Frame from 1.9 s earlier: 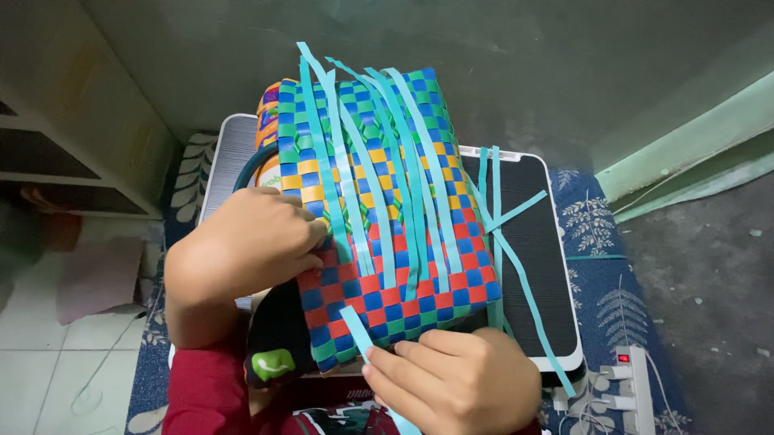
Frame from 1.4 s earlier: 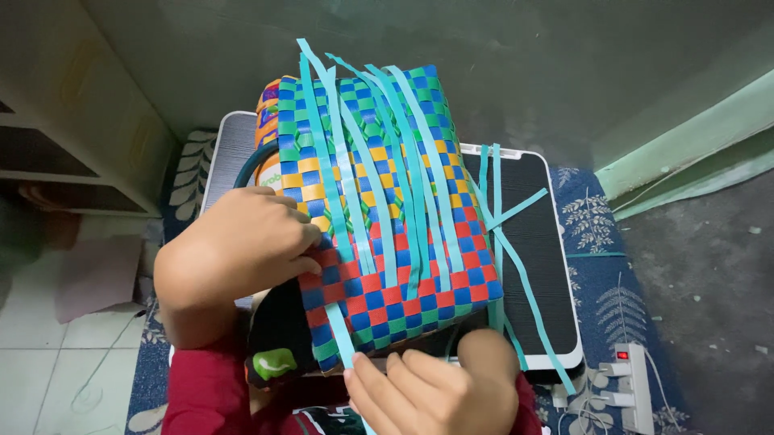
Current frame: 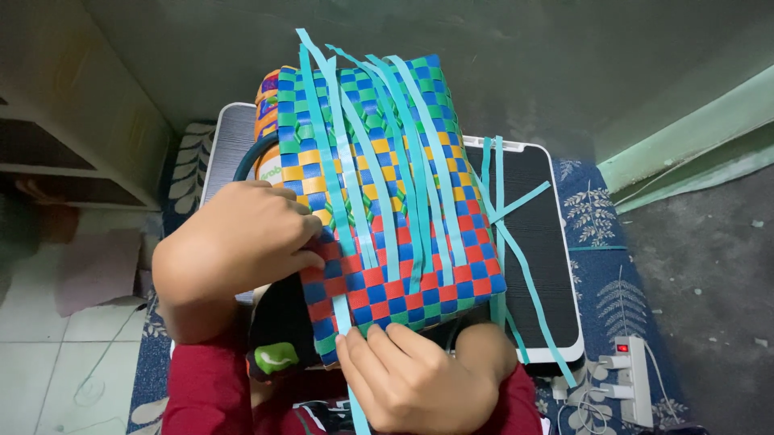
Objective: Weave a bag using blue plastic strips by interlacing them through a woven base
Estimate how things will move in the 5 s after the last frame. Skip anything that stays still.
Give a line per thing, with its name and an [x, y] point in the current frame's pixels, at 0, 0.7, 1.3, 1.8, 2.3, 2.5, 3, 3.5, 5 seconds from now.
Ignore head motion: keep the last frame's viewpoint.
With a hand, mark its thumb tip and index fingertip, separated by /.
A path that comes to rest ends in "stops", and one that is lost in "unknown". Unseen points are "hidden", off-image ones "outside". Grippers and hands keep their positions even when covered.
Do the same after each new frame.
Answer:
light blue plastic strip: [358, 413] [359, 402] [327, 384] [329, 385] [323, 374] [322, 380] [319, 358] [324, 356] [325, 274]
left hand: [317, 264]/[287, 242] [316, 260]/[288, 248] [313, 253]/[290, 245] [315, 258]/[301, 255] [320, 253]/[291, 237] [316, 255]/[296, 229] [322, 231]/[284, 210] [321, 234]/[291, 219] [254, 70]/[229, 102]
right hand: [338, 357]/[342, 341] [343, 346]/[342, 328] [327, 323]/[334, 308] [319, 341]/[332, 335] [324, 331]/[329, 324] [315, 343]/[338, 350] [326, 303]/[344, 326] [316, 307]/[340, 324] [313, 297]/[329, 297]

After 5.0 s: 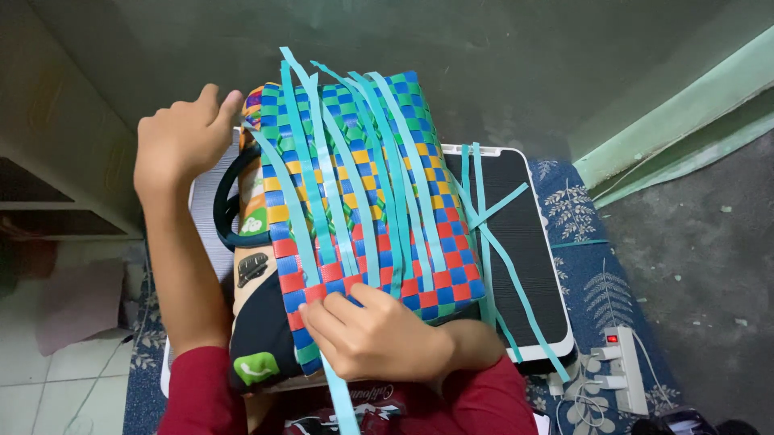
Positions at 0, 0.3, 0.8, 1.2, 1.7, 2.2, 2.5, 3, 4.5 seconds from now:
light blue plastic strip: [313, 288] [306, 264] [293, 216] [289, 206] [288, 193] [287, 181] [291, 181] [283, 178] [285, 162]
left hand: [232, 94]/[209, 126] [270, 122]/[257, 116] [272, 106]/[270, 84] [263, 102]/[261, 90] [270, 84]/[267, 72] [285, 78]/[285, 71] [297, 78]/[296, 74] [289, 80]/[286, 81] [295, 171]/[241, 163]
right hand: [301, 311]/[317, 310] [309, 314]/[305, 307] [319, 324]/[295, 322] [322, 317]/[325, 326] [310, 362]/[324, 336] [297, 332]/[300, 312] [300, 328]/[312, 308] [301, 305]/[315, 298] [472, 192]/[487, 200]

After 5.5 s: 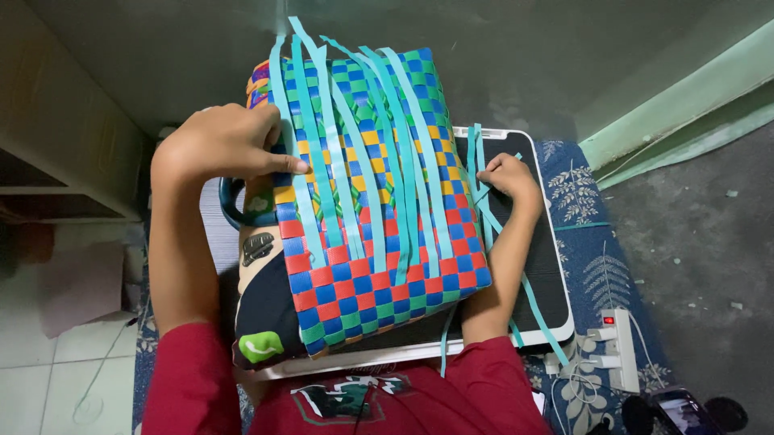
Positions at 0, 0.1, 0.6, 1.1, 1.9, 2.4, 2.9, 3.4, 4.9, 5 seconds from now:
light blue plastic strip: [485, 214] [486, 214] [487, 207] [479, 211] [517, 204] [548, 172] [640, 133] [672, 163] [394, 280] [388, 307]
left hand: [300, 167]/[265, 147] [300, 170]/[264, 153] [279, 135]/[238, 144] [250, 121]/[205, 148] [254, 124]/[209, 142] [258, 127]/[212, 138] [262, 126]/[207, 141] [262, 131]/[201, 141] [343, 169]/[336, 176] [352, 204]/[358, 201]
right hand: [478, 179]/[487, 175] [477, 179]/[487, 175] [480, 172]/[486, 180] [479, 175]/[499, 179] [514, 160]/[515, 164] [556, 148]/[557, 148] [642, 144]/[641, 140] [682, 168]/[685, 180] [469, 377]/[479, 371] [410, 308]/[404, 317]

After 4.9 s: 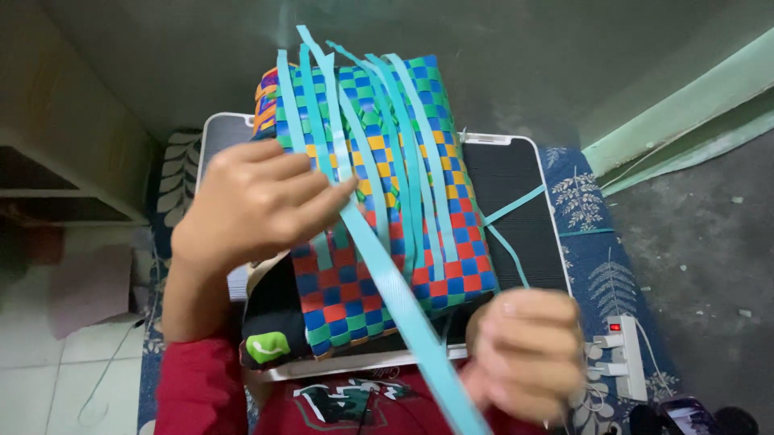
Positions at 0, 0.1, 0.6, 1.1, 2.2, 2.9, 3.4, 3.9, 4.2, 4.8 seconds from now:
light blue plastic strip: [399, 296] [394, 323] [401, 420] [347, 431] [343, 414] [342, 394] [349, 394] [342, 389] [330, 372] [330, 378]
left hand: [348, 182]/[342, 189] [357, 216]/[363, 213] [315, 231]/[296, 234] [297, 230]/[273, 226] [300, 293]/[286, 290] [301, 239]/[274, 235] [304, 244]/[267, 239] [309, 238]/[268, 200] [300, 237]/[271, 202] [301, 233]/[231, 237]
right hand: [473, 391]/[483, 385] [414, 320]/[408, 330] [356, 395]/[361, 366] [311, 393]/[334, 365] [303, 368]/[322, 344] [308, 306]/[306, 296] [298, 331]/[318, 300] [312, 328]/[324, 326] [302, 317]/[311, 312] [298, 320]/[317, 316]

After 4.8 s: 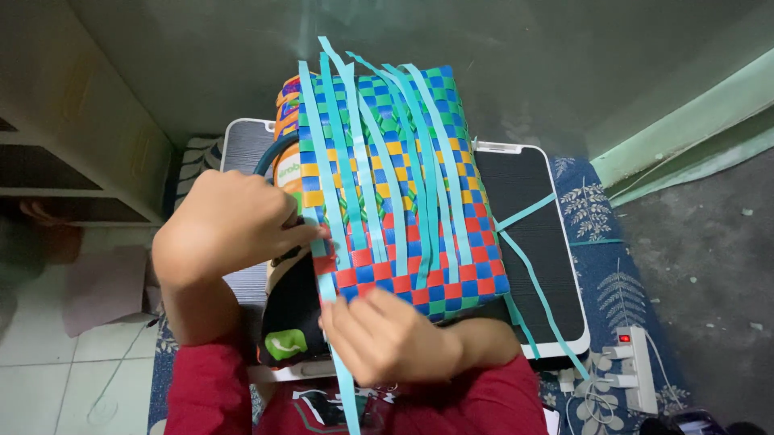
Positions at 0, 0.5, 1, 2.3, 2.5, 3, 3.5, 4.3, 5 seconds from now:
light blue plastic strip: [343, 372] [337, 349] [326, 351] [329, 288] [323, 262] [316, 246] [315, 231] [322, 260] [359, 321]
left hand: [316, 232]/[248, 233] [325, 233]/[280, 230] [318, 232]/[278, 226] [295, 212]/[248, 223] [290, 211]/[237, 226] [297, 206]/[251, 217] [297, 196]/[248, 208] [294, 192]/[242, 205] [331, 306]/[339, 285]
right hand: [315, 312]/[332, 310] [306, 300]/[324, 292] [306, 313]/[320, 305] [326, 323]/[329, 316] [314, 287]/[325, 285] [299, 335]/[324, 315] [302, 327]/[317, 305] [320, 381]/[328, 345] [480, 415]/[451, 417]

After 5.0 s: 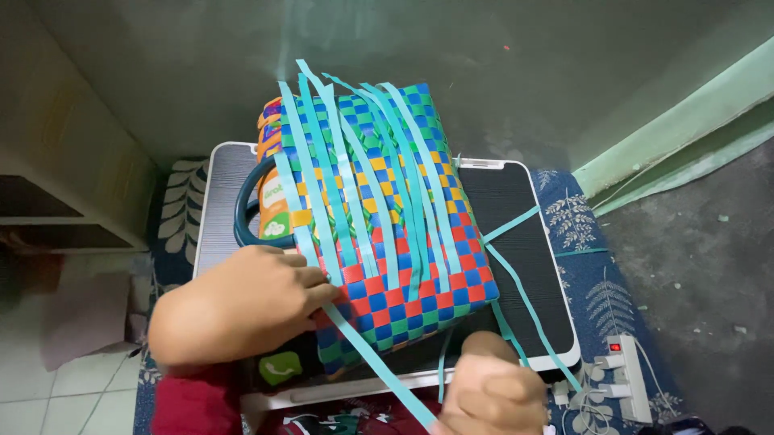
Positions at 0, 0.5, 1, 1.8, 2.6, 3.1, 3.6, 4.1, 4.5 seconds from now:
light blue plastic strip: [347, 331] [388, 373] [385, 409] [377, 412] [356, 363] [364, 373] [344, 365] [347, 359] [349, 359]
left hand: [319, 318]/[327, 297] [361, 341]/[355, 335] [372, 381]/[366, 374] [364, 385]/[359, 380] [272, 164]/[253, 159] [302, 114]/[296, 97] [304, 117]/[303, 107] stops

